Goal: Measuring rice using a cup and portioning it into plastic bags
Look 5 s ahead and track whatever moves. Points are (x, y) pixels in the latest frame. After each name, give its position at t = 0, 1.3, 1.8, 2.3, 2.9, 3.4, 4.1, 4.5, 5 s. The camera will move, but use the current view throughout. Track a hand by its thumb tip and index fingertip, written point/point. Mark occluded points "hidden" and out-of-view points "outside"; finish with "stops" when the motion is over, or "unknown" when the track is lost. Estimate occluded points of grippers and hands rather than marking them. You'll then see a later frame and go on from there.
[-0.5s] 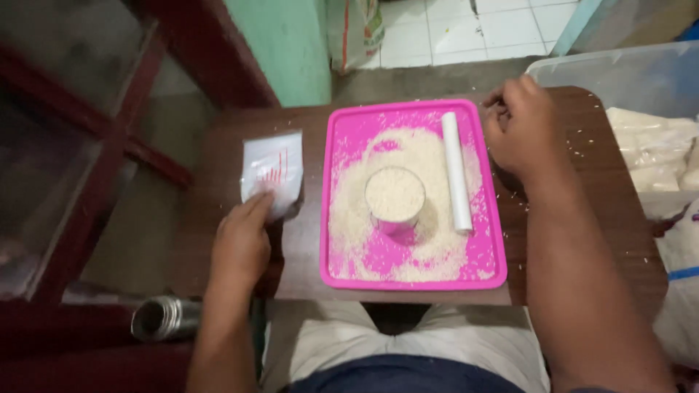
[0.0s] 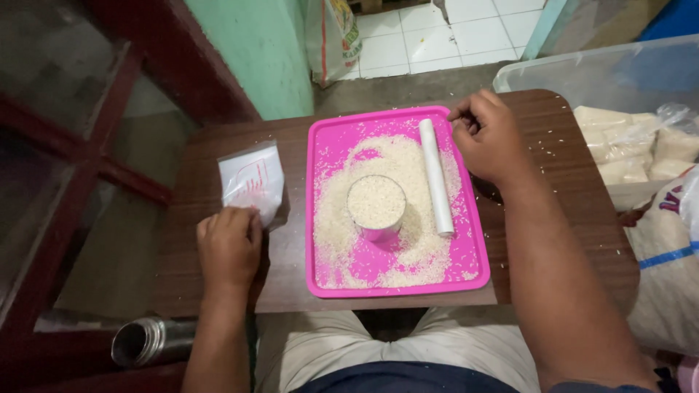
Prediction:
clear plastic bag: hidden (207, 191) (136, 194) (238, 64) (369, 90) (414, 90) (407, 200) (393, 319) (364, 339)
left hand: (256, 218)/(254, 218) (202, 189)/(213, 185) (93, 180)/(113, 172) (116, 73)/(158, 9) (333, 51)/(333, 63) (329, 107)/(335, 109) (337, 252)/(336, 213) (393, 298)/(390, 274) (334, 275)/(346, 286)
right hand: (455, 123)/(453, 118) (457, 126)/(449, 123) (455, 121)/(451, 120) (434, 144)/(418, 109) (436, 118)/(425, 93) (515, 70)/(528, 73) (533, 100)/(537, 107) (415, 278)/(407, 272) (424, 342)/(409, 311)

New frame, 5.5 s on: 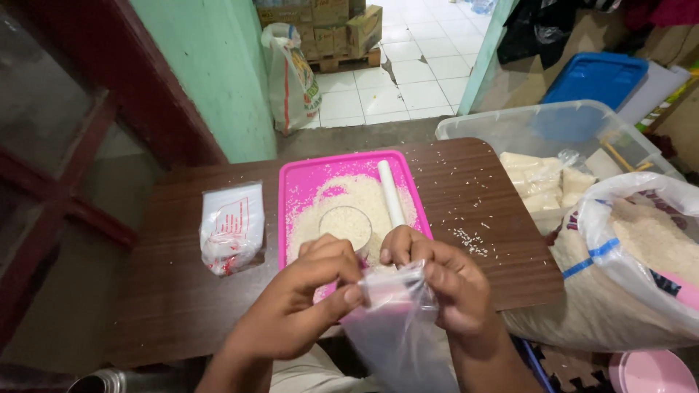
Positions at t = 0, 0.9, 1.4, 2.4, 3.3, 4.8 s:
clear plastic bag: (395, 333) (405, 343) (387, 343) (402, 350) (368, 324) (343, 300)
left hand: (362, 289)/(358, 302) (377, 317)/(348, 322) (343, 306)/(356, 328) (337, 329)/(329, 336) (329, 265)/(334, 249) (317, 234)/(324, 226)
right hand: (426, 275)/(422, 287) (430, 281)/(426, 301) (427, 304)/(423, 314) (467, 296)/(449, 322) (382, 249)/(379, 241) (379, 231)/(377, 230)

